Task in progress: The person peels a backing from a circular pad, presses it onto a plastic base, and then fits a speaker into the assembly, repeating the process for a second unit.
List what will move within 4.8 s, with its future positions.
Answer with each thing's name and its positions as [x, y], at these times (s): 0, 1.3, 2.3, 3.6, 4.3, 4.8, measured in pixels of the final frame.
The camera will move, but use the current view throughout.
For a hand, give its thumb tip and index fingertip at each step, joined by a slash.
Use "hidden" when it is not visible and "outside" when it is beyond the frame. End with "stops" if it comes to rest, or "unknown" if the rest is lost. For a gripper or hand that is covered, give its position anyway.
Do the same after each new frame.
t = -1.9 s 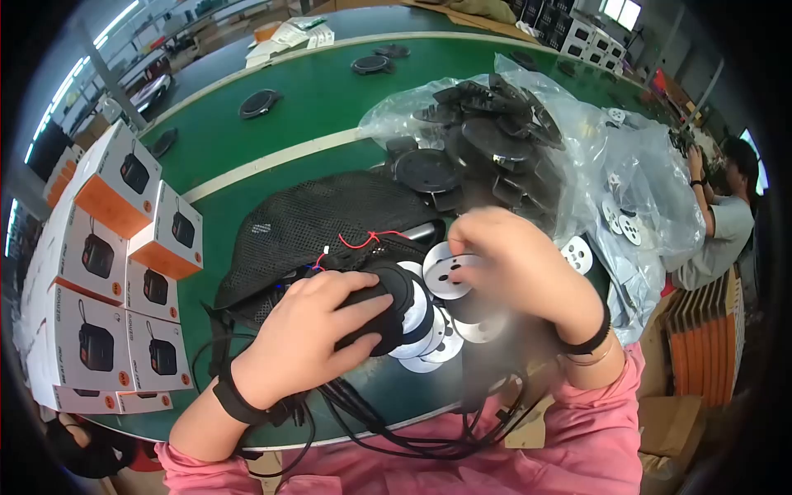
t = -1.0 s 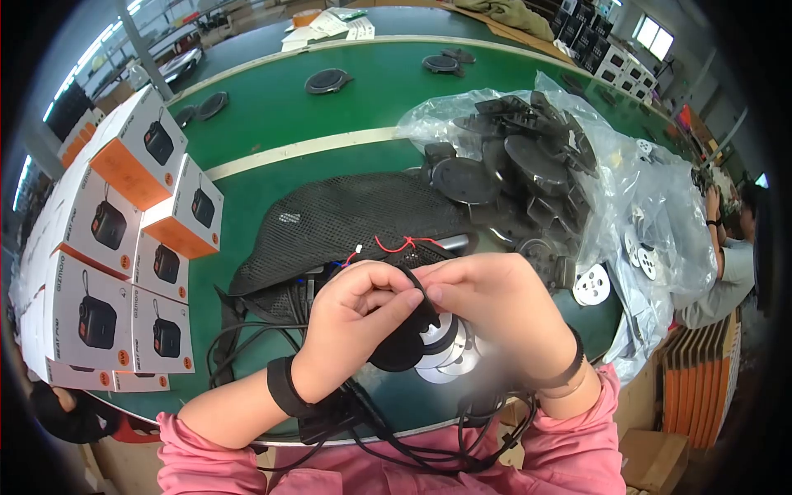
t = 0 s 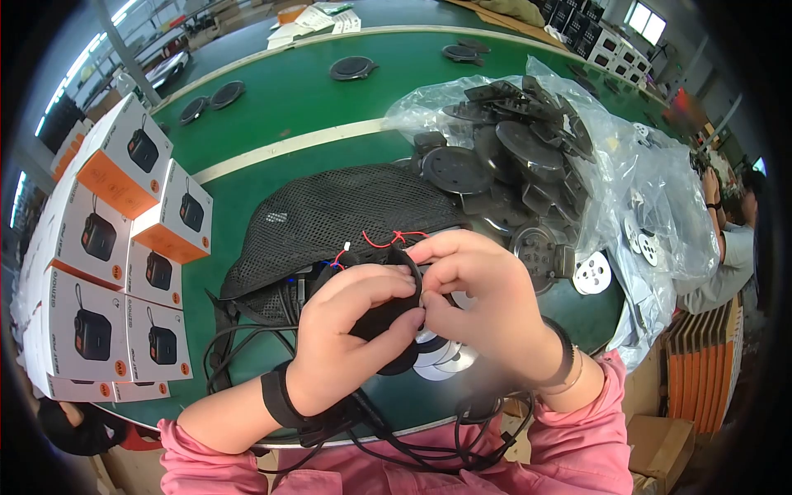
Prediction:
black round adhesive pad: [408, 275] [433, 312] [653, 297] [646, 163] [451, 276] [446, 273]
black round plastic base: [455, 170] [455, 170] [465, 169] [462, 160] [360, 260] [374, 249]
left hand: [411, 316]/[410, 292] [390, 303]/[394, 284] [468, 194]/[448, 154] [422, 179]/[431, 142] [295, 190]/[353, 191] [329, 271]/[361, 212]
right hand: [427, 301]/[426, 292] [625, 279]/[624, 261] [681, 296]/[664, 274] [677, 151]/[637, 109] [471, 246]/[451, 223] [463, 262]/[454, 232]

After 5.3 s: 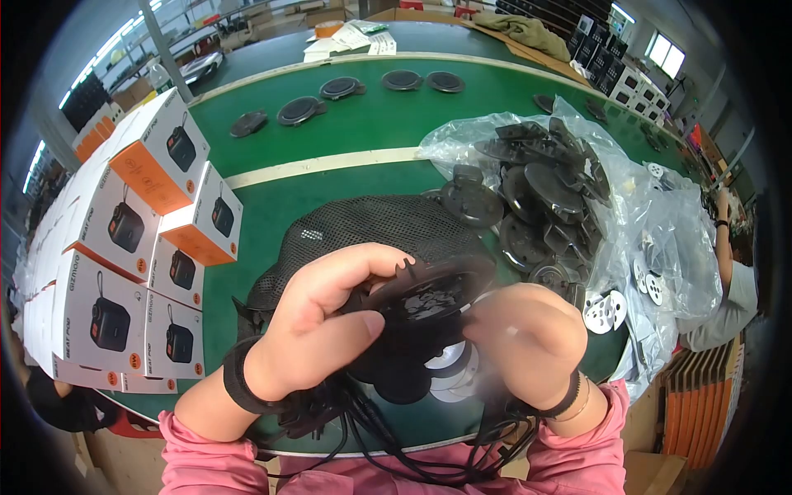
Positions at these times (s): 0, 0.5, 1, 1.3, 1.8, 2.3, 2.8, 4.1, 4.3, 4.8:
black round adhesive pad: [421, 337] [422, 360] [422, 354] [423, 355] [422, 349] [422, 324] [414, 324] [423, 329] [391, 193] [319, 129]
black round plastic base: [427, 292] [417, 338] [415, 342] [416, 344] [416, 340] [419, 315] [415, 315] [424, 324] [388, 198] [317, 134]
left hand: [374, 326]/[413, 276] [409, 382]/[435, 320] [410, 375]/[434, 328] [412, 373]/[432, 330] [413, 371]/[428, 329] [418, 340]/[419, 313] [419, 302]/[419, 298] [402, 293]/[426, 277] [353, 162]/[362, 157] [303, 124]/[307, 132]
right hand: [470, 331]/[477, 307] [483, 363]/[481, 349] [483, 360]/[488, 345] [484, 358]/[486, 343] [480, 354]/[487, 338] [466, 335]/[475, 322] [456, 318]/[461, 303] [454, 293]/[437, 284] [474, 268]/[456, 244] [463, 286]/[449, 258]

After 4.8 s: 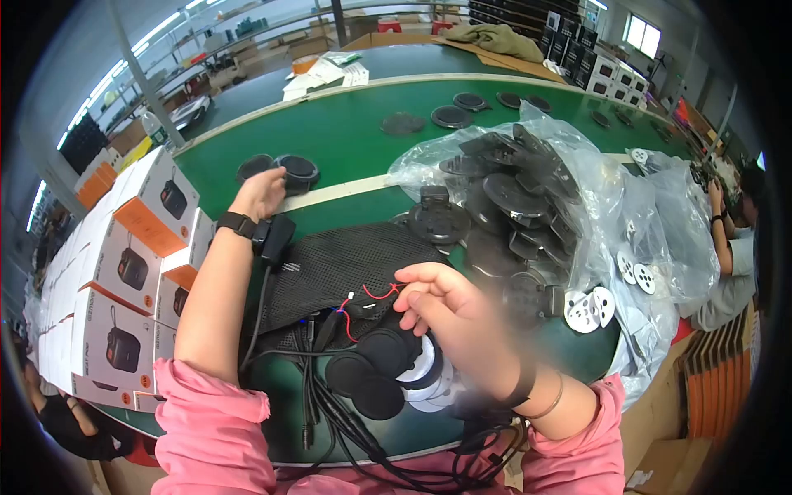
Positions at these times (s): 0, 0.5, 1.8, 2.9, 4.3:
black round plastic base: [296, 172] [310, 164] stops
black round adhesive pad: hidden hidden [377, 302] [394, 291] [390, 300]
left hand: [281, 165]/[286, 171] [304, 181]/[300, 203] [378, 346]/[374, 338] [386, 334]/[388, 317] [383, 326]/[392, 320]
right hand: [413, 302]/[400, 277] [432, 277]/[418, 262] [409, 324]/[412, 313] [415, 327]/[410, 318] [406, 330]/[406, 318]

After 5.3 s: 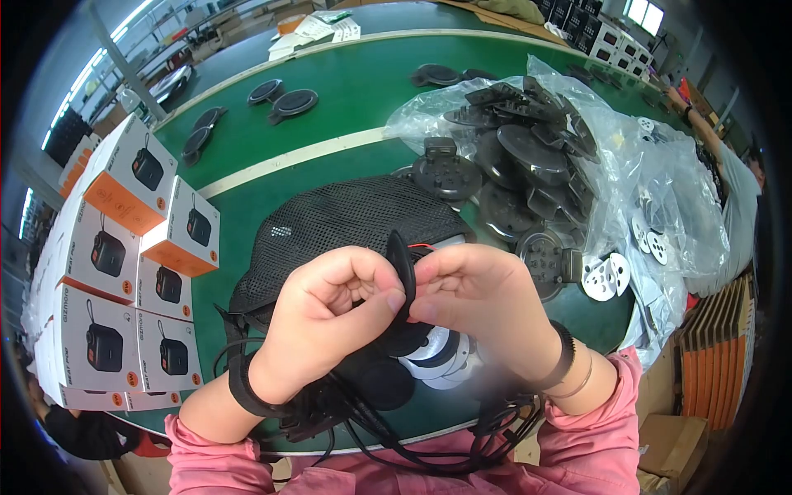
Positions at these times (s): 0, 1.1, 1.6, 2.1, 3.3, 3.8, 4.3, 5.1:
black round adhesive pad: [401, 269] [396, 269] [420, 280] [436, 294] [542, 191] [562, 193] [518, 331] [432, 306]
white perforated backing paper: hidden hidden [471, 278] [620, 273] stops
black round plastic base: [447, 176] [447, 176] [447, 176] [447, 176] [455, 174] [431, 105] [355, 296] [363, 274]
left hand: [395, 303]/[395, 287] [402, 305]/[396, 291] [379, 285]/[386, 283] [384, 292]/[395, 300] [456, 199]/[455, 165] [377, 80]/[402, 97] [265, 209]/[348, 231] [361, 285]/[379, 214]
right hand: [423, 308]/[412, 276] [419, 289]/[412, 285] [500, 280]/[493, 270] [641, 271]/[641, 268] [573, 168]/[550, 151] [590, 179]/[558, 161] [577, 282]/[547, 236] [443, 291]/[424, 269]

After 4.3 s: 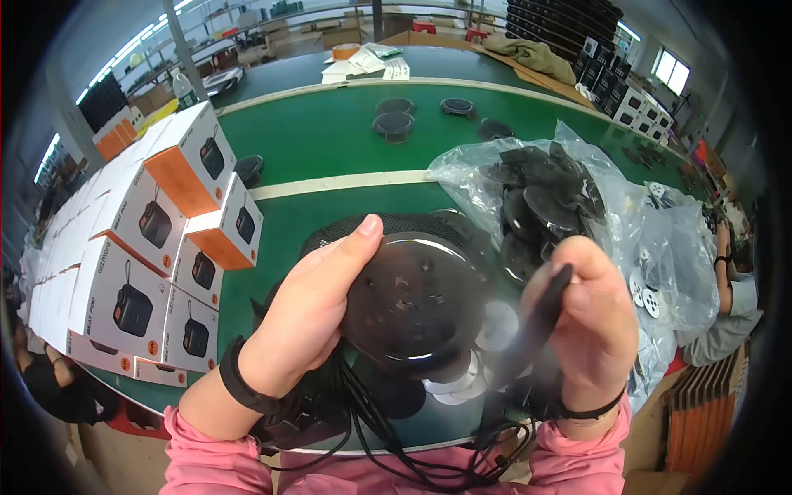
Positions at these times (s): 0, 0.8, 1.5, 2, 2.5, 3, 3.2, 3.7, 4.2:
black round adhesive pad: [535, 324] [462, 312] [445, 324] [444, 328] [445, 322] [445, 327] [446, 326] [444, 322] [443, 312]
black round plastic base: [412, 301] [420, 284] [429, 270] [443, 288] [435, 313] [432, 330] [433, 329] [433, 326] [436, 313]
left hand: [362, 221]/[416, 250] [425, 290]/[438, 242] [411, 291]/[426, 254] [406, 306]/[431, 269] [420, 366]/[443, 313] [426, 372]/[443, 337] [426, 369]/[442, 337] [430, 364]/[442, 333] [425, 343]/[428, 318]
right hand: [573, 293]/[557, 266] [476, 306]/[464, 289] [478, 363]/[474, 356] [482, 341]/[486, 323] [487, 344]/[493, 334] [483, 359]/[488, 352] [487, 361]/[489, 353] [484, 354]/[490, 341] [477, 342]/[480, 328]

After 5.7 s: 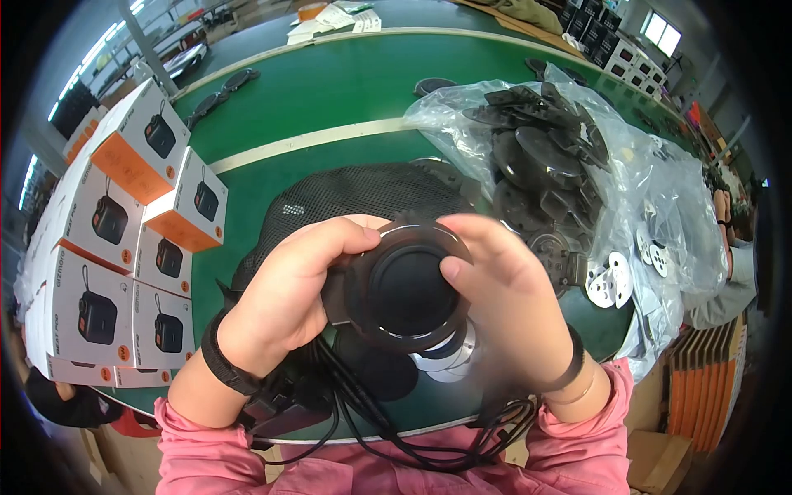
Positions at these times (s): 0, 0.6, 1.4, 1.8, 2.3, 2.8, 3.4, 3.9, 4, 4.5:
black round adhesive pad: [412, 290] [321, 112] [474, 63] stops
black round plastic base: [408, 286] [320, 117] [474, 66] stops
black round adhesive pad: hidden [416, 313] [416, 313] [419, 302] [424, 277] [430, 242] [428, 243] [445, 252] [445, 250] [434, 236]
left hand: [369, 233]/[403, 231] [292, 117]/[293, 121] [469, 249]/[465, 234] [419, 333]/[405, 305] [402, 298]/[403, 291] [422, 286]/[428, 267] [410, 300]/[429, 268] [423, 296]/[435, 276] [421, 289]/[433, 268] [416, 279]/[428, 260]
right hand: [449, 263]/[441, 224] [452, 270]/[441, 228] [554, 196]/[532, 183] [459, 259]/[451, 248] [449, 268]/[444, 259] [451, 269]/[448, 255] [450, 282]/[448, 272] [452, 285]/[452, 273] [450, 280]/[453, 270] [446, 276]/[442, 266]

